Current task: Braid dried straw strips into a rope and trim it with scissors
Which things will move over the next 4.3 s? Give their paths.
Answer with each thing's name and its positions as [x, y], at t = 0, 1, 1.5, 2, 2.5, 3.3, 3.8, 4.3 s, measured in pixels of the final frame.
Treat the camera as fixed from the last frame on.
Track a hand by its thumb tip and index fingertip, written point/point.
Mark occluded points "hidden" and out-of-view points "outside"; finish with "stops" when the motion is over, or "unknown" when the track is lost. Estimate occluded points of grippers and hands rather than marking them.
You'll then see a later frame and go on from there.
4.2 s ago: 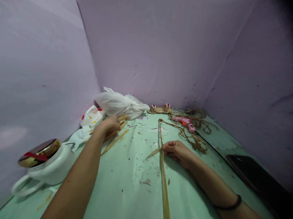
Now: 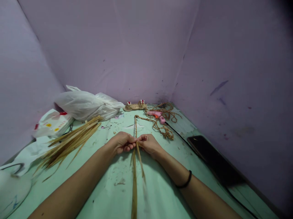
dried straw strip: [141, 165] [154, 170] [153, 173] [152, 175] [145, 178] hidden hidden hidden
right hand: [135, 142]/[136, 144] [137, 144]/[137, 144] [137, 146]/[138, 144] [138, 145]/[139, 144] [141, 145]/[140, 144] [137, 147]/[136, 149] [138, 152]/[137, 156] [135, 149]/[134, 144]

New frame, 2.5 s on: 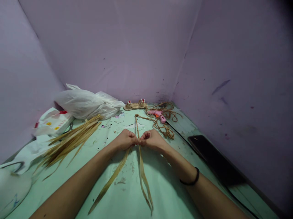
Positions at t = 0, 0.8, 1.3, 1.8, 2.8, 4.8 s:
right hand: [141, 144]/[141, 144] [137, 146]/[137, 148] [139, 151]/[137, 155] [135, 148]/[134, 144] [140, 154]/[143, 151] [137, 148]/[137, 149]

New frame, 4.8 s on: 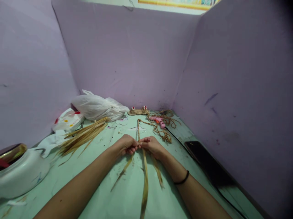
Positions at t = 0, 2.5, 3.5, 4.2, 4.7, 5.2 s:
left hand: [139, 146]/[139, 148] [141, 147]/[139, 149] [137, 146]/[134, 147] [135, 151]/[134, 153] [142, 156]/[141, 157] [142, 148]/[139, 151]

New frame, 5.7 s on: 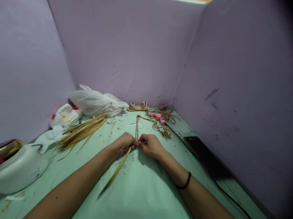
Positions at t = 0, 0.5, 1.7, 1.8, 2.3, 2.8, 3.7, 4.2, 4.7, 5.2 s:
left hand: [137, 145]/[135, 147] [136, 145]/[134, 147] [144, 156]/[145, 153] [144, 155]/[145, 153] [139, 146]/[139, 148] [138, 148]/[136, 148] [134, 147]/[134, 149] [142, 150]/[139, 153] [136, 149]/[137, 150] [138, 148]/[136, 149]
right hand: [142, 143]/[140, 144] [138, 148]/[138, 151] [140, 146]/[140, 146] [140, 146]/[140, 146] [136, 145]/[138, 146] [143, 148]/[141, 149] [138, 147]/[139, 149] [140, 149]/[140, 148] stops

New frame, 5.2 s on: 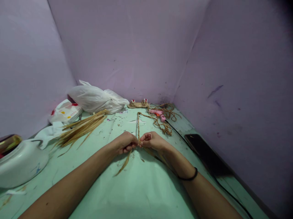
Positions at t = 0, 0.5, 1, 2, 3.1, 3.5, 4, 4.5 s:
left hand: [139, 145]/[137, 146] [138, 145]/[136, 146] [138, 143]/[135, 144] [134, 155]/[130, 158] [140, 142]/[139, 146] [139, 147]/[136, 148] [138, 148]/[137, 150] [139, 146]/[134, 146]
right hand: [141, 146]/[141, 143] [140, 148]/[139, 151] [141, 139]/[140, 142] [140, 145]/[140, 143] [140, 143]/[140, 143] [140, 147]/[140, 145] [142, 150]/[143, 154] [142, 142]/[142, 143]

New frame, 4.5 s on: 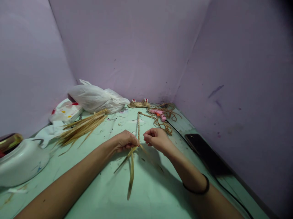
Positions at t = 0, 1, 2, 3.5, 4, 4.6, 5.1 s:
left hand: [139, 145]/[134, 145] [145, 155]/[143, 156] [139, 149]/[136, 149] [139, 143]/[139, 147] [138, 152]/[136, 153] [139, 150]/[137, 152] [140, 149]/[139, 151]
right hand: [142, 141]/[142, 142] [140, 149]/[139, 148] [142, 152]/[141, 155] [140, 149]/[141, 150] [141, 150]/[140, 151] [141, 160]/[137, 163] [148, 138]/[148, 139]

